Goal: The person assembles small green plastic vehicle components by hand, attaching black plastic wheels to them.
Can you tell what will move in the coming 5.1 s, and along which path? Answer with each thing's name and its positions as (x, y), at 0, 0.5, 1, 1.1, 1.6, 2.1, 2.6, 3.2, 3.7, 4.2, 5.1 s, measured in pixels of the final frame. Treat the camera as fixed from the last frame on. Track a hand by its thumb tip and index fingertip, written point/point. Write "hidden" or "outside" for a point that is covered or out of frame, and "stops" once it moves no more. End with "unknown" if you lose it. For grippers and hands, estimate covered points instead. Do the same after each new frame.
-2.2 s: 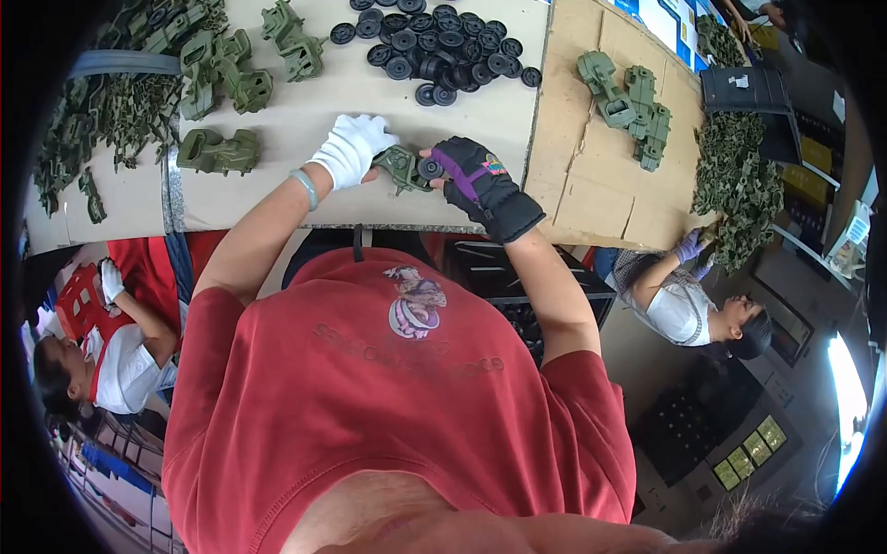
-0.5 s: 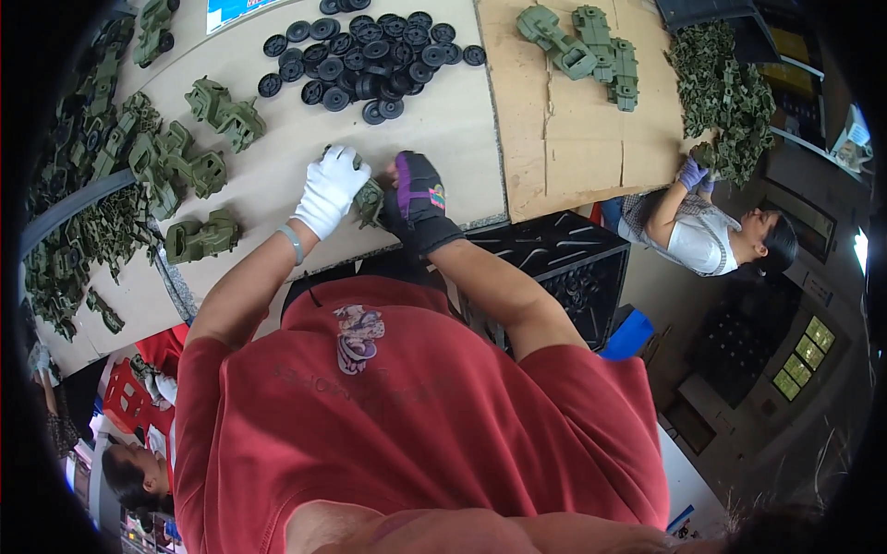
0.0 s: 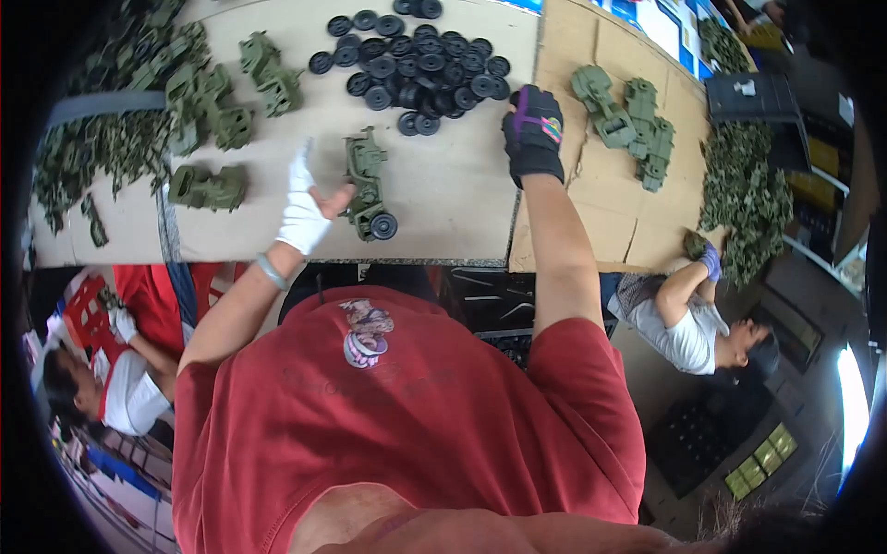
green plastic toy vehicle body: (366, 184) (364, 187) (369, 190) (370, 190) (371, 205) (373, 217) (349, 207) (370, 183) (366, 198) (365, 202) (357, 213)
black plastic wheel: (384, 224) (372, 241) (377, 242) (377, 243) (376, 245) (377, 250) (307, 212) hidden hidden hidden hidden
black plastic wheel: (517, 98) (450, 172) (368, 178) (372, 180) (368, 175) (365, 170) (361, 165) hidden hidden hidden hidden
black plastic wheel: hidden hidden hidden hidden hidden hidden hidden hidden (421, 161) (388, 192) hidden
left hand: (353, 190)/(316, 142) (377, 213)/(343, 165) (383, 213)/(351, 169) (383, 213)/(354, 170) (390, 218)/(366, 174) (389, 225)/(367, 190) (337, 191)/(363, 199) (342, 212)/(362, 166) (352, 224)/(352, 173) (355, 223)/(353, 189) (360, 224)/(357, 198)
right hand: (514, 107)/(517, 100) (453, 182)/(452, 165) (382, 189)/(366, 160) (385, 193)/(370, 160) (348, 173)/(339, 159) (351, 176)/(344, 160) (383, 158)/(380, 154) (419, 146)/(440, 139) (419, 179)/(425, 150) (393, 213)/(388, 182) (363, 197)/(362, 181)

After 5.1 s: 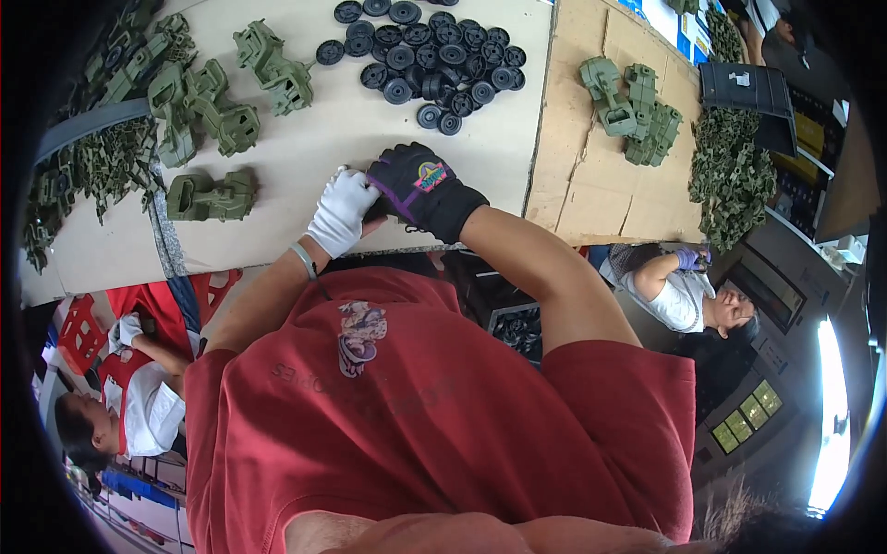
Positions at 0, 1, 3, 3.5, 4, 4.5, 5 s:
green plastic toy vehicle body: (378, 208) (390, 178) hidden hidden hidden hidden hidden
green plastic toy vehicle body: (607, 96) (607, 96) (607, 96) (603, 87) (505, 161) (428, 168) (410, 182)
black plastic wheel: (430, 116) (400, 153) hidden hidden hidden hidden hidden
left hand: (380, 216)/(375, 191) (405, 200)/(368, 149) unknown
right hand: (383, 191)/(381, 175) (407, 167)/(394, 137) (490, 197)/(503, 180) (596, 113)/(618, 84) (497, 194)/(524, 158) (480, 159)/(487, 140) (471, 143)/(477, 135)

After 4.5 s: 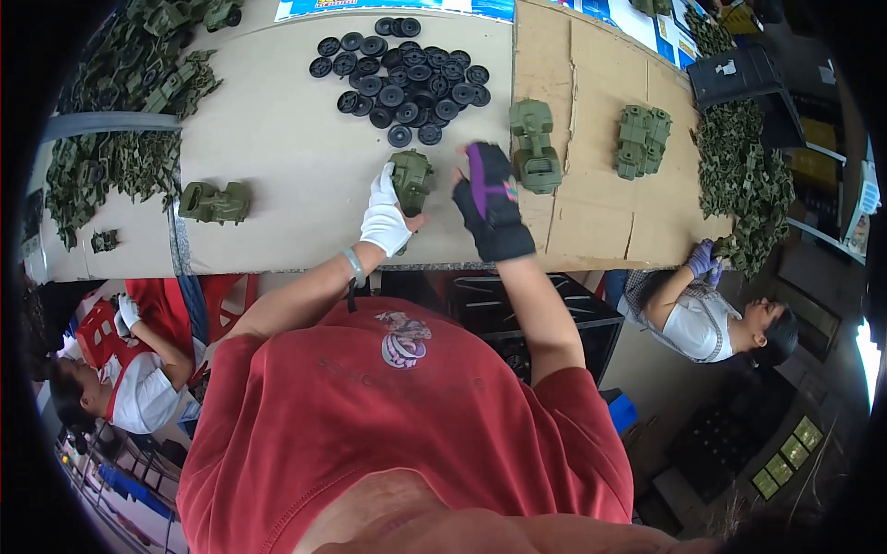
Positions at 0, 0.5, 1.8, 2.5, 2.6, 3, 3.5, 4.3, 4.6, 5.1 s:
green plastic toy vehicle body: (409, 187) (393, 201) (390, 204) (390, 202) (391, 202) (388, 201) (382, 209) (375, 203) (354, 193) (364, 210)
black plastic wheel: (430, 134) (430, 134) (422, 193) (404, 202) (407, 201) (407, 200) hidden hidden (342, 151) hidden
black plastic wheel: (399, 136) (399, 136) (399, 136) (399, 136) (399, 136) (399, 136) (399, 136) (399, 136) (396, 136) (408, 196)
left hand: (426, 213)/(384, 160) (389, 234)/(378, 172) (377, 235)/(374, 181) (381, 235)/(372, 185) (382, 234)/(372, 185) (384, 236)/(366, 184) (387, 239)/(369, 189) (386, 232)/(366, 193) (370, 200)/(341, 184) (329, 211)/(362, 178)
right hand: (454, 172)/(457, 153) (450, 162)/(456, 154) (431, 193)/(436, 188) (415, 204)/(422, 206) (415, 203)/(423, 205) (425, 194)/(438, 187) (393, 162)/(401, 159) (393, 157)/(410, 150) (393, 150)/(406, 136) (409, 212)/(411, 181)

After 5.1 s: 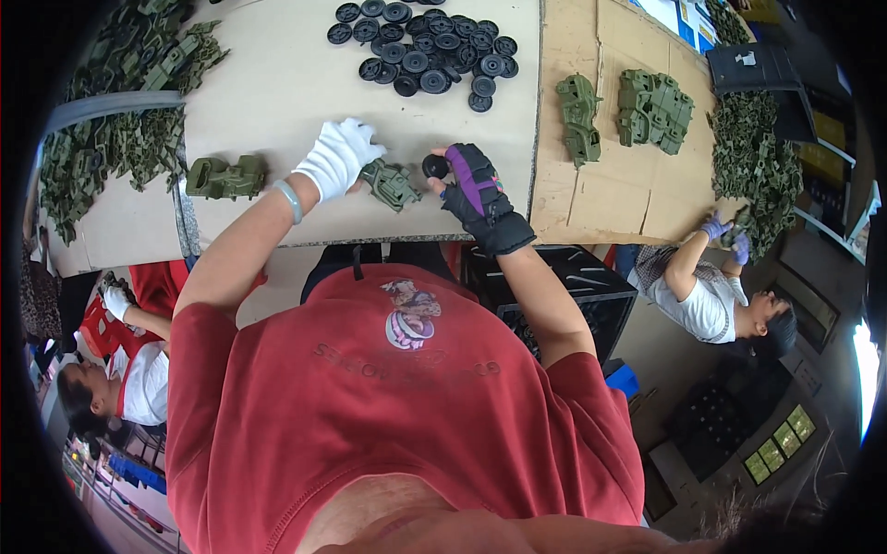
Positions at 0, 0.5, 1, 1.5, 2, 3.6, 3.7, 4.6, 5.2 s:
black plastic wheel: (435, 166) (408, 176) hidden hidden hidden hidden hidden hidden hidden
black plastic wheel: (480, 101) (480, 101) (480, 101) (480, 101) (480, 103) hidden hidden (382, 152) hidden
left hand: (347, 181)/(382, 147) (361, 185)/(370, 163) (373, 192)/(376, 173) (374, 186)/(374, 177) (380, 179)/(375, 166) (395, 201)/(381, 167) (394, 202)/(380, 169) (407, 203)/(392, 184) (373, 183)/(383, 132)
right hand: (434, 182)/(437, 151) (412, 191)/(407, 166) (391, 165)/(391, 156) (389, 176)/(390, 159) (465, 113)/(487, 107) (375, 151)/(365, 134) (372, 153)/(363, 137) (412, 99)/(429, 86) (440, 180)/(434, 152)

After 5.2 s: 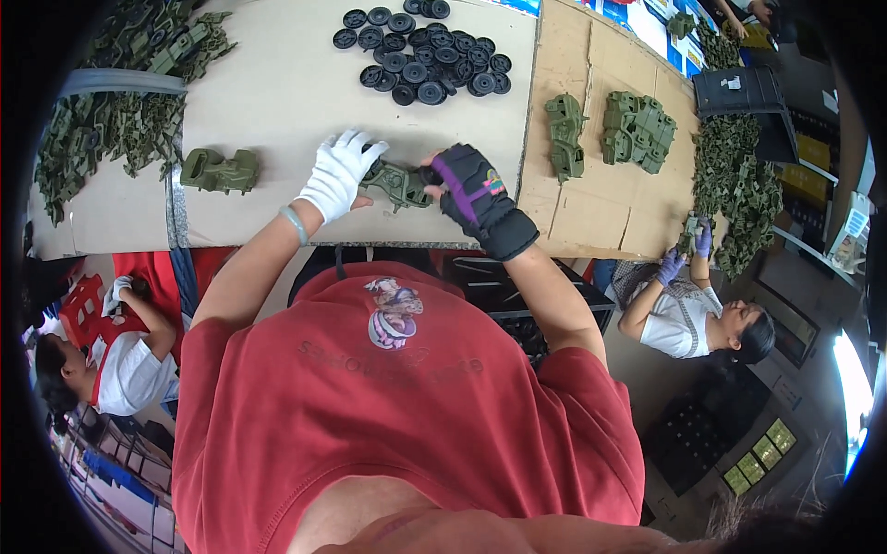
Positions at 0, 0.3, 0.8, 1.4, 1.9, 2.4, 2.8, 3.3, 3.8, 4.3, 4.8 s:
green plastic toy vehicle body: (392, 183) (394, 183) (404, 181) (404, 185) outside hidden hidden hidden hidden hidden hidden
green plastic toy vehicle body: (565, 137) (565, 137) (565, 137) (565, 137) (565, 137) (571, 134) (480, 164) (409, 184) (422, 192) (415, 195) (408, 208)
black plastic wheel: hidden hidden hidden hidden hidden hidden (504, 84) (504, 64) (454, 178) (441, 192) hidden
left hand: (365, 188)/(379, 139) (372, 188)/(386, 150) (378, 188)/(390, 152) (387, 171)/(393, 161) (199, 7)/(202, 13) (295, 110)/(307, 101) (438, 188)/(423, 156) (399, 193)/(390, 157) (404, 198)/(412, 175) (404, 204)/(417, 173) (390, 207)/(399, 190)
right hand: (431, 188)/(427, 161) (426, 203)/(420, 173) (419, 161)/(425, 141) (414, 164)/(415, 150) (494, 155)/(500, 141) (566, 157)/(588, 151) (462, 198)/(489, 175) (484, 83)/(489, 71) (456, 191)/(451, 162) (440, 208)/(447, 188) (432, 188)/(432, 185)

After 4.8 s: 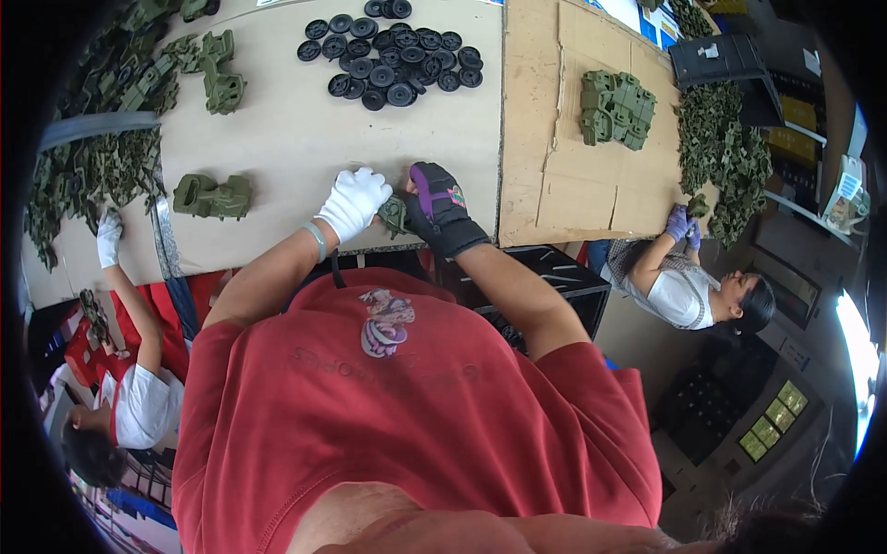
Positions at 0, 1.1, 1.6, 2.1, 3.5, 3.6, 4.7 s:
green plastic toy vehicle body: (391, 212) (366, 174) (369, 174) (377, 166) (388, 163) (387, 163) (393, 177)
left hand: (373, 213)/(380, 194) (355, 188)/(326, 137) (377, 201)/(349, 153) (381, 201)/(359, 157) (398, 191)/(378, 158) (398, 191)/(377, 157) (395, 196)/(378, 165)
right hand: (412, 189)/(412, 186) (397, 108)/(400, 84) (388, 178)/(384, 149) (371, 142)/(373, 124) (359, 137)/(365, 131) (359, 129)/(368, 124) (347, 152)/(358, 145)

